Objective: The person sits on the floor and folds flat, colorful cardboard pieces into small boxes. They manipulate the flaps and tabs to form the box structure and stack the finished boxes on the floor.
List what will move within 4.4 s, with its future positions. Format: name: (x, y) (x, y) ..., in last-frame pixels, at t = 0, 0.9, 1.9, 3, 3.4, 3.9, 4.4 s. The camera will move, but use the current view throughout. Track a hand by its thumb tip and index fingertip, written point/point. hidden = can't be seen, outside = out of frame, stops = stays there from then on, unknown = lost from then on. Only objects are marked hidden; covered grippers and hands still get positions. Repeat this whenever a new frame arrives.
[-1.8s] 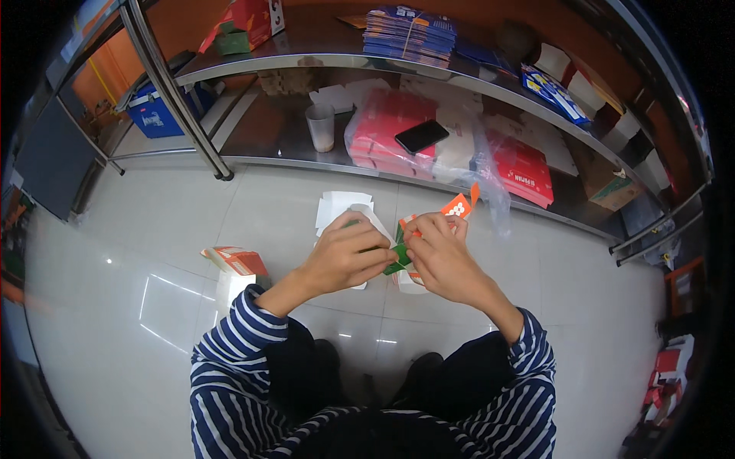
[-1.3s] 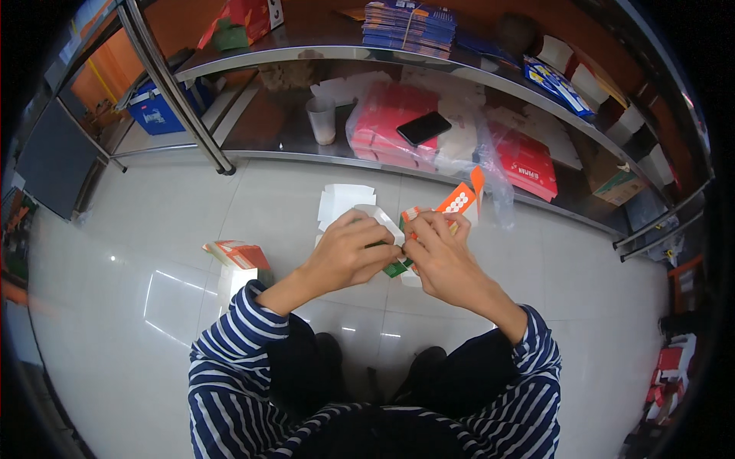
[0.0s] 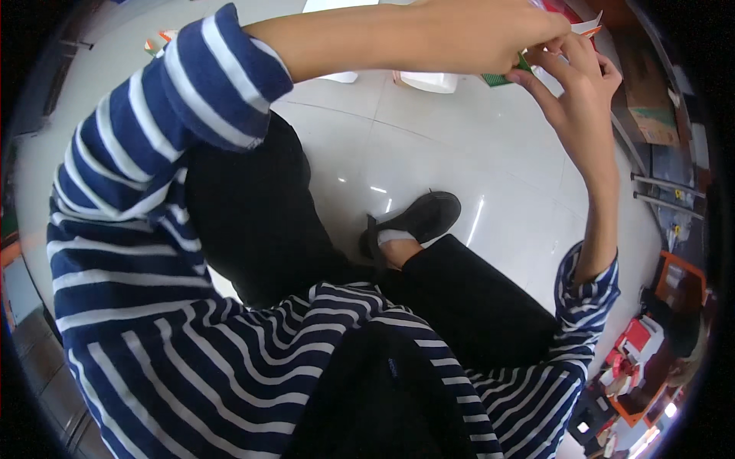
colorful cardboard clamshell box: (531, 55) outside (397, 5) (397, 3) (395, 10) (390, 9) outside
left hand: (521, 58)/(537, 34) outside (382, 27)/outside (265, 228)/(265, 227) (270, 232)/(270, 231) (256, 234)/(257, 234) unknown
right hand: (522, 77)/(532, 53) (473, 7)/outside (406, 25)/(405, 21) (425, 26)/(425, 22) (423, 33)/(420, 29) (414, 26)/(415, 25) outside

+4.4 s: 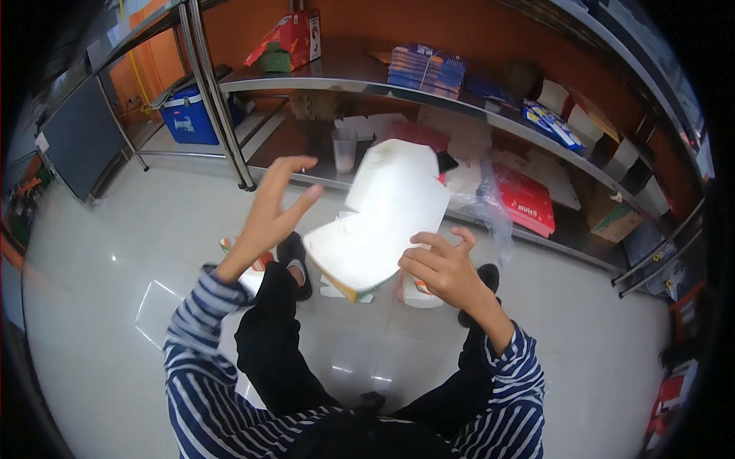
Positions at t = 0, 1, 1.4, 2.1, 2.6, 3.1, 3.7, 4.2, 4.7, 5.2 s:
colorful cardboard clamshell box: (382, 218) (414, 236) (393, 224) (403, 211) (399, 201) (395, 194) (398, 192) (399, 190) (394, 211) (380, 260)
left hand: (317, 196)/(310, 167) (408, 234)/(410, 228) (412, 247)/(417, 235) (413, 266)/(410, 260) (407, 252)/(408, 248) (408, 251)/(405, 246) (407, 249)/(405, 246) (407, 251)/(406, 246) (412, 257)/(417, 220) (421, 251)/(422, 239)
right hand: (421, 267)/(408, 263) (427, 248)/(437, 226) (441, 229)/(437, 220) (436, 265)/(419, 249) (428, 263)/(421, 218) (425, 258)/(423, 224) (426, 257)/(424, 234) (424, 258)/(423, 248) (423, 256)/(433, 246) (425, 229)/(423, 214)

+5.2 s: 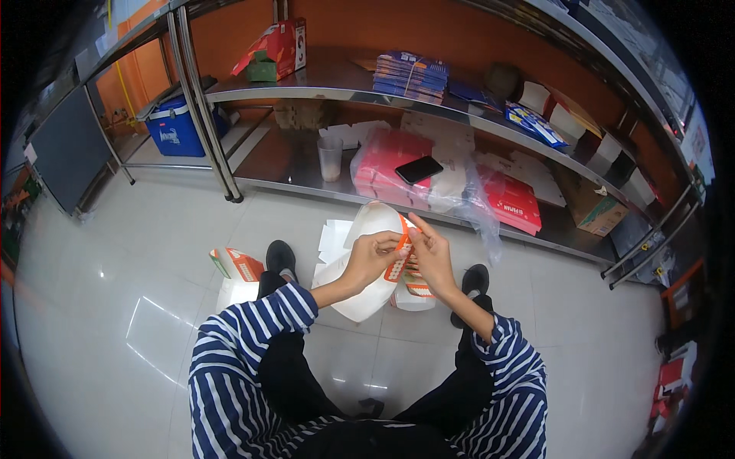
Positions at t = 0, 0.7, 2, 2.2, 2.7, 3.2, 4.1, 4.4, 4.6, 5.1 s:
colorful cardboard clamshell box: (367, 264) (419, 283) (451, 292) (413, 291) (419, 291) (399, 270) (405, 277) (411, 275) (399, 271) (407, 290)
colorful cardboard clamshell box: (334, 247) (334, 247) (334, 247) (334, 247) (334, 247) (334, 247) (334, 247) (334, 247) (334, 247) (345, 262)
left hand: (408, 252)/(409, 241) (399, 236)/(399, 226) (445, 274)/(456, 247) (446, 264)/(448, 249) (446, 274)/(444, 259) (439, 260)/(441, 255) (440, 262)/(439, 256) (442, 266)/(443, 258) (433, 268)/(436, 255) (350, 319)/(352, 291)
right hand: (411, 231)/(408, 216) (438, 227)/(433, 225) (489, 282)/(487, 270) (466, 284)/(466, 279) (468, 288)/(468, 283) (454, 288)/(451, 280) (441, 283)/(450, 283) (400, 300)/(405, 278) (394, 305)/(396, 281) (406, 307)/(402, 296)

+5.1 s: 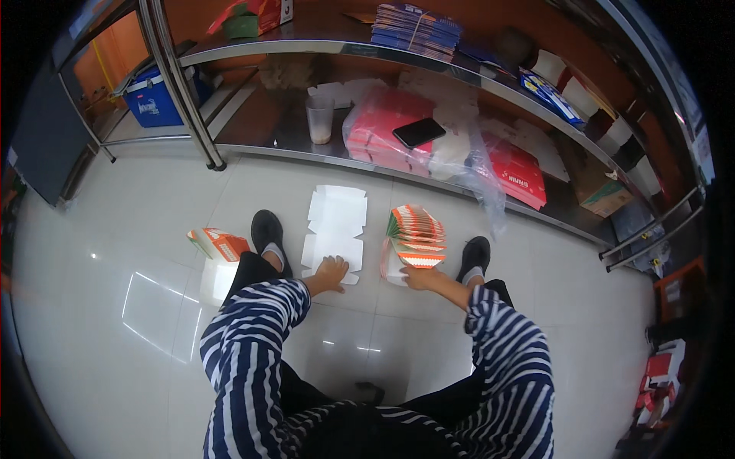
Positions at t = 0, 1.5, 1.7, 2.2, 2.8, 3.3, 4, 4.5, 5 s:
colorful cardboard clamshell box: (334, 234) (418, 251) (459, 269) (444, 262) (437, 240) (432, 254) (410, 271) (398, 254) (380, 243)
left hand: (341, 294)/(342, 264) (361, 206)/(362, 175) (395, 252)/(401, 223) (400, 268)/(410, 248) (396, 294)/(407, 271) (361, 220)/(361, 212) (390, 242)/(389, 237) (386, 249)/(387, 244) (383, 260)/(392, 253)
right hand: (401, 281)/(397, 270) (414, 231)/(418, 220) (428, 275)/(437, 267) (423, 271)/(426, 266) (412, 279)/(416, 264) (446, 272)/(456, 243) (441, 262)/(446, 241) (430, 273)/(424, 264) (416, 268)/(410, 263)

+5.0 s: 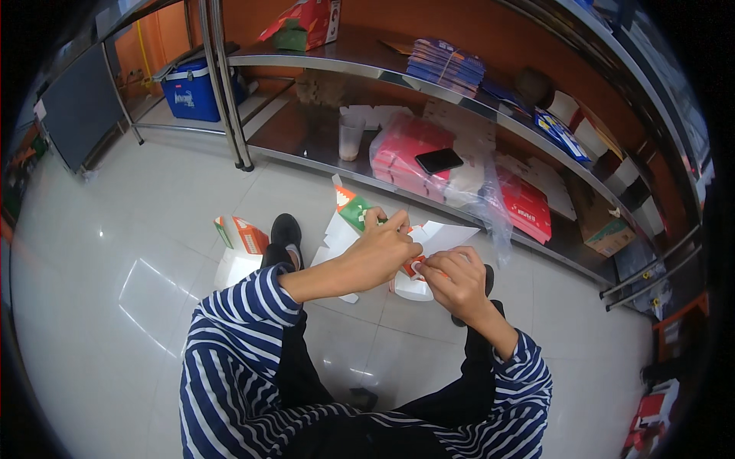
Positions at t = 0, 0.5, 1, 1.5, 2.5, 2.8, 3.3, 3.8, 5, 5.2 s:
colorful cardboard clamshell box: (404, 235) (401, 235) (403, 238) (404, 243) (412, 238) (404, 244) (402, 247) (403, 210) (434, 219) (423, 231)
left hand: (399, 263)/(408, 257) (398, 265)/(409, 260) (404, 257)/(411, 255) (397, 276)/(413, 267) (405, 226)/(410, 215) (404, 212)/(408, 221) (413, 231)/(413, 224) (417, 258)/(419, 249) (386, 202)/(401, 192) (403, 213)/(411, 191)
right hand: (428, 273)/(424, 266) (427, 271)/(425, 264) (430, 267)/(424, 261) (425, 273)/(425, 250) (452, 225)/(453, 214) (453, 219)/(448, 216) (448, 224)/(444, 218) (441, 249)/(437, 235) (479, 219)/(480, 202) (464, 231)/(464, 220)

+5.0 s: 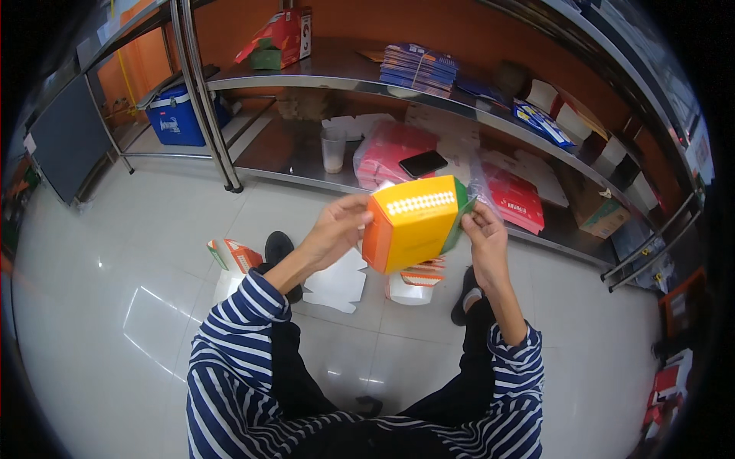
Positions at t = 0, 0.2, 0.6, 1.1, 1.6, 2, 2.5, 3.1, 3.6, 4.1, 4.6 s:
colorful cardboard clamshell box: (416, 224) (406, 237) (396, 250) (402, 230) (412, 240) (417, 229) (413, 246) (408, 273) (403, 267) stops
left hand: (366, 212)/(380, 201) (383, 221)/(390, 198) (403, 240)/(403, 226) (396, 269)/(403, 250) (400, 284)/(414, 265) (400, 271)/(423, 234) (390, 258)/(403, 205) (383, 276)/(393, 257) (386, 278)/(396, 275) (381, 277)/(397, 274) (389, 277)/(393, 271)
right hand: (461, 218)/(461, 201) (446, 232)/(446, 222) (429, 253)/(428, 241) (420, 271)/(414, 259) (403, 275)/(410, 265) (408, 269)/(418, 256) (424, 257)/(432, 239) (427, 270)/(427, 267) (411, 274)/(412, 273) (410, 272)/(411, 276) (398, 286)/(406, 279)

